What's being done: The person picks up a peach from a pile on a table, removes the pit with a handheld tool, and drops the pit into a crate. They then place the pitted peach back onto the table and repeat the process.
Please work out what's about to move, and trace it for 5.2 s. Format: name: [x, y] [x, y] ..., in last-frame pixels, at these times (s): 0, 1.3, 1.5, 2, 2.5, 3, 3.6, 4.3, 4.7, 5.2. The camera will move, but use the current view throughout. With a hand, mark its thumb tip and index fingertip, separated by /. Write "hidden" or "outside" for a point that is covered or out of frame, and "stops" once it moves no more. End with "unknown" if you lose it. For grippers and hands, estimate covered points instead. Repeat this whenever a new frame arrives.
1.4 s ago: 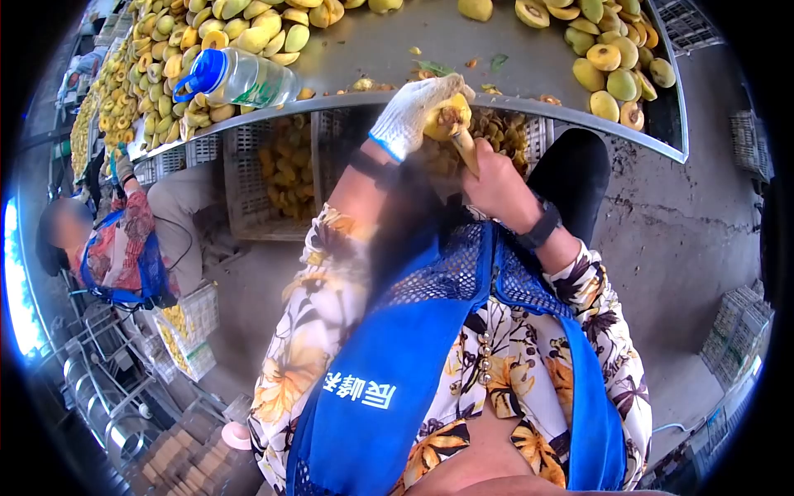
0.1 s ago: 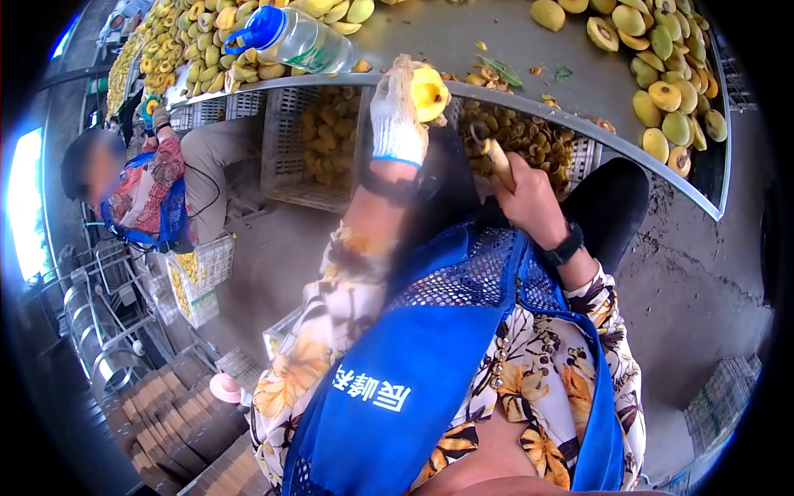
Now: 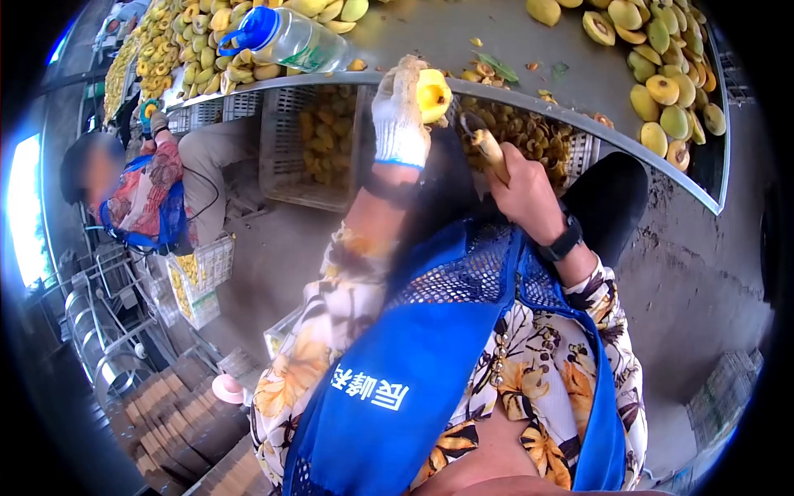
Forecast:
wooden-handled pitting tool: [489, 148] [503, 135] [505, 131] [501, 131] [523, 128] [490, 135] [538, 122] [546, 136] [600, 174] [544, 117]
yellow peach half: [431, 95] [461, 102] [465, 93] [475, 95] [470, 107] [458, 106] [428, 107] hidden hidden hidden
yellow peach half: [542, 10] [542, 10] [542, 10] [542, 10] [542, 10] [542, 10] [542, 10] [542, 10] [531, 35] [509, 83]
left hand: [410, 60]/[421, 67] [447, 64]/[451, 66] [452, 57]/[455, 58] [462, 65]/[464, 63] [459, 69]/[469, 74] [447, 69]/[456, 73] [424, 98]/[415, 77] [438, 15]/[431, 2] [565, 20]/[558, 4] [485, 45]/[508, 52]
right hand: [492, 171]/[501, 162] [495, 152]/[510, 144] [509, 146]/[520, 141] [506, 149]/[515, 123] [542, 149]/[542, 114] [497, 155]/[505, 124] [539, 140]/[555, 114] [544, 153]/[553, 142] [589, 182]/[602, 173] [536, 132]/[548, 136]

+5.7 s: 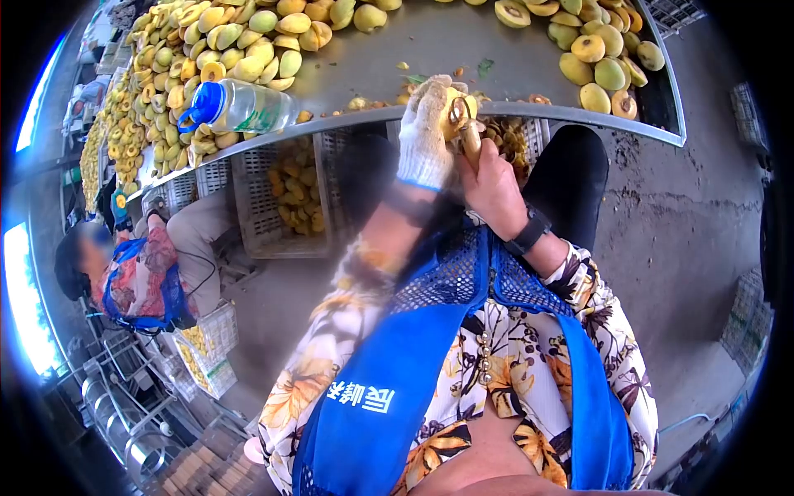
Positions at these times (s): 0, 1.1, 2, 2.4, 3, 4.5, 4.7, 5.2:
wooden-handled pitting tool: [470, 138] [460, 158] [505, 142] [585, 121] [493, 119] [458, 172] [455, 173] [455, 166]
yellow peach half: [512, 14] [512, 14] [512, 14] [531, 31] [459, 121] [461, 134] [463, 140] [383, 113]
left hand: [451, 102]/[449, 87] [457, 96]/[463, 102] [505, 12]/outside [539, 42]/[537, 17] [427, 94]/[452, 94] [447, 103]/[454, 110] [461, 107]/[470, 120] [343, 89]/[381, 95]
right hand: [460, 164]/[477, 158] [448, 187]/[451, 178] [498, 160]/[508, 158] [569, 131]/[571, 123] [476, 134]/[491, 116] [449, 200]/[447, 188] [445, 203]/[443, 193] [448, 193]/[449, 189]

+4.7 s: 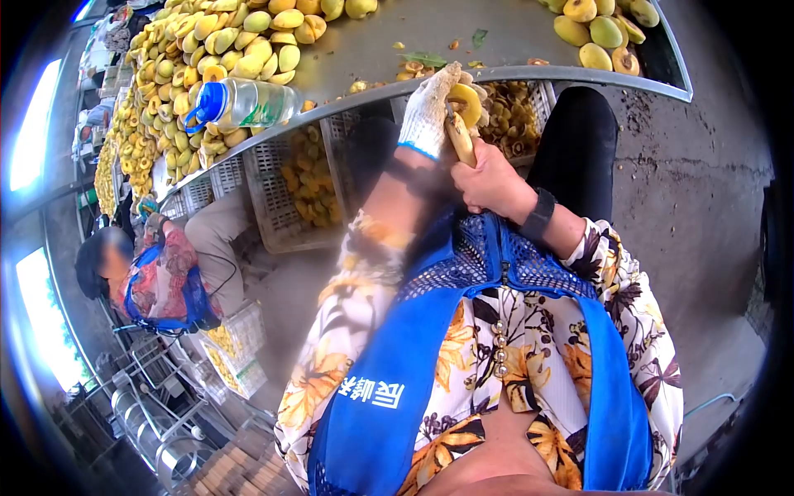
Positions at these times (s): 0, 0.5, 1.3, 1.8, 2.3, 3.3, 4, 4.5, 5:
wooden-handled pitting tool: [460, 138] [459, 130] [571, 117] [564, 43] [489, 81] [479, 119] [464, 123] [518, 109] [597, 113]
yellow peach half: [464, 104] [382, 88] hidden hidden hidden hidden hidden hidden hidden
yellow peach half: [579, 9] [579, 9] [586, 6] [533, 48] [448, 83] [465, 83] [425, 70] hidden hidden
yellow peach half: [572, 31] [572, 31] [572, 31] [572, 31] [572, 31] [572, 31] [572, 31] [572, 31] [549, 25]
left hand: [455, 70]/[467, 82] [340, 69]/[377, 70] [600, 24]/outside [524, 74]/[533, 39] [414, 64]/[444, 59] [443, 64]/[449, 59] [395, 42]/[430, 54] [487, 11]/outside [569, 27]/[558, 18]
right hand: [454, 168]/[451, 159] [454, 158]/[456, 154] [562, 131]/[568, 127] [550, 52]/[537, 56] [486, 104]/[493, 84] [478, 140]/[479, 125] [463, 158]/[458, 149] [525, 131]/[536, 129] [589, 127]/[595, 121]

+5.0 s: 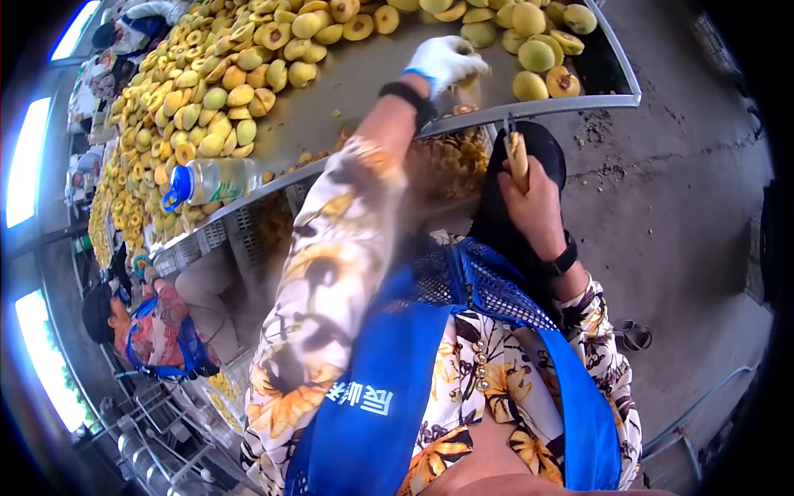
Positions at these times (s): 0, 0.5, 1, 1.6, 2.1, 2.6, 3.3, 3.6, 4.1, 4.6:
wooden-handled pitting tool: [516, 157] [403, 165] [405, 187] [394, 199] [433, 185] [471, 165] [419, 152] [412, 170] [402, 172] [401, 179]
yellow peach half: [469, 68] [371, 149] [375, 167] [366, 151] hidden hidden hidden hidden hidden hidden
yellow peach half: [530, 87] [530, 87] [530, 87] [530, 87] [530, 87] [473, 79] [398, 132] [390, 149] [396, 142] [404, 143]
left hand: [486, 67]/[478, 58] [332, 132]/[363, 124] [358, 130]/[386, 142] [338, 131]/[364, 134] [456, 86]/[461, 77] [478, 94]/[473, 72] [355, 115]/[390, 110] [374, 114]/[396, 126] [371, 123]/[386, 130] [384, 125]/[389, 124]
right hand: [507, 175]/[516, 166] [405, 186]/[417, 177] [407, 206]/[408, 196] [398, 233]/[391, 228] [443, 204]/[455, 196] [475, 189]/[484, 182] [425, 176]/[433, 166] [423, 192]/[429, 181] [398, 198]/[400, 196] [397, 211]/[398, 204]

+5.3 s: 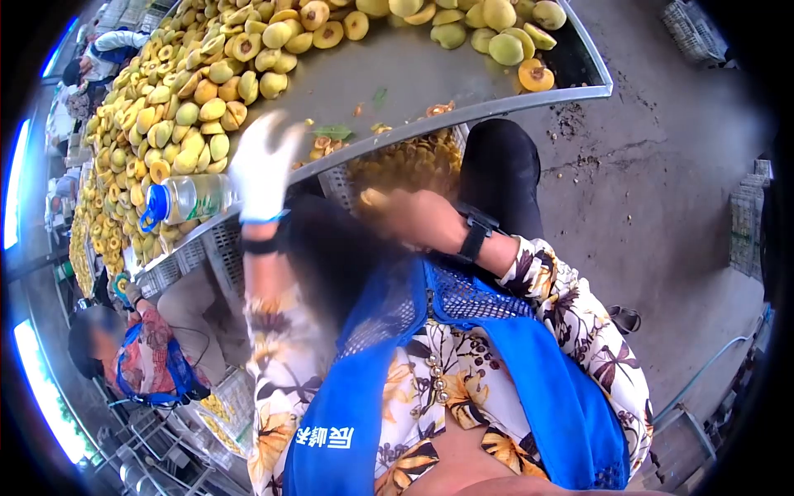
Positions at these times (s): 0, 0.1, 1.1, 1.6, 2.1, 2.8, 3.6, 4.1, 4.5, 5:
wooden-handled pitting tool: [376, 201] [405, 188] [445, 171] [446, 161] [447, 157] [443, 162] [436, 169] [515, 137] [654, 112] [594, 114]
whole yellow-green peach: [548, 15] [548, 15] [548, 15] [564, 17] [517, 50] [517, 50] [517, 50] [538, 34] [633, 112] [581, 119]
yellow-green peach half: [506, 48] [506, 48] [469, 85] [486, 83] stops
peach half with pit: hidden hidden [508, 22] [497, 29] [488, 35] [466, 52] stops
left hand: [296, 131]/[277, 115] [436, 72]/[427, 45] [451, 43]/[439, 23] [569, 31]/[567, 11] [523, 13]/outside outside [425, 49]/[423, 32] [561, 46]/[547, 32] [638, 90]/[616, 116] outside
right hand: [394, 223]/[400, 215] [420, 211]/[427, 204] [466, 182]/[468, 180] [468, 168]/[467, 173] [467, 174]/[472, 168] [463, 176]/[467, 174] [461, 182]/[461, 179] [531, 159]/[530, 155] [628, 117]/[646, 97] [578, 115]/[590, 123]

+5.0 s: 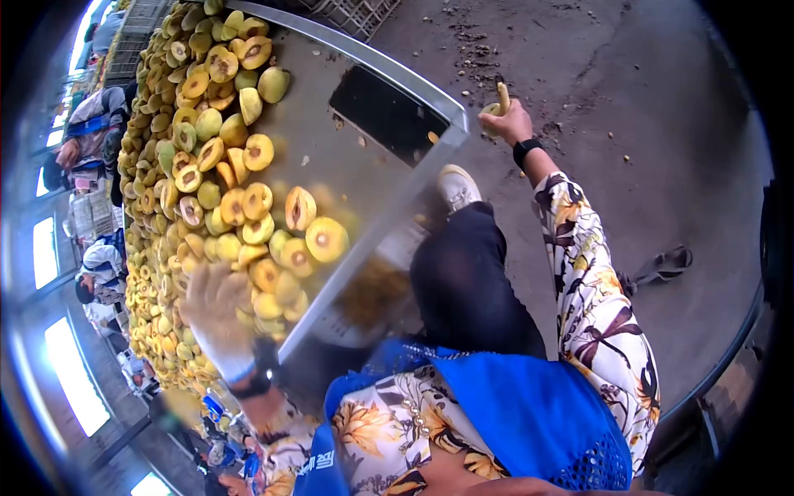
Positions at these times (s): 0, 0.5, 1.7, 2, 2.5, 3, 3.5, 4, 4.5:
wooden-handled pitting tool: [502, 97] [486, 88] [354, 357] [305, 394] [320, 391] [330, 385] [323, 383] [329, 383] [334, 386]
whole yellow-green peach: [491, 117] [480, 110] [475, 119] stops
yellow-green peach half: [326, 238] [326, 238] [302, 369] [316, 407] [300, 379] [306, 385] [293, 386] [303, 377] [298, 413]
left hand: [177, 309]/[203, 264] [223, 303]/[232, 283] [293, 384]/[284, 364] [278, 426]/[296, 405] [279, 389]/[281, 374] [279, 388]/[294, 376] [267, 397]/[281, 379] [270, 378]/[290, 369] [262, 424]/[279, 399]
right hand: [483, 118]/[506, 109] [477, 101]/[491, 97] [345, 379]/[348, 338] [313, 415]/[304, 385] [331, 401]/[332, 393] [343, 394]/[340, 385] [330, 394]/[333, 389] [339, 392]/[338, 383] [342, 388]/[326, 382]

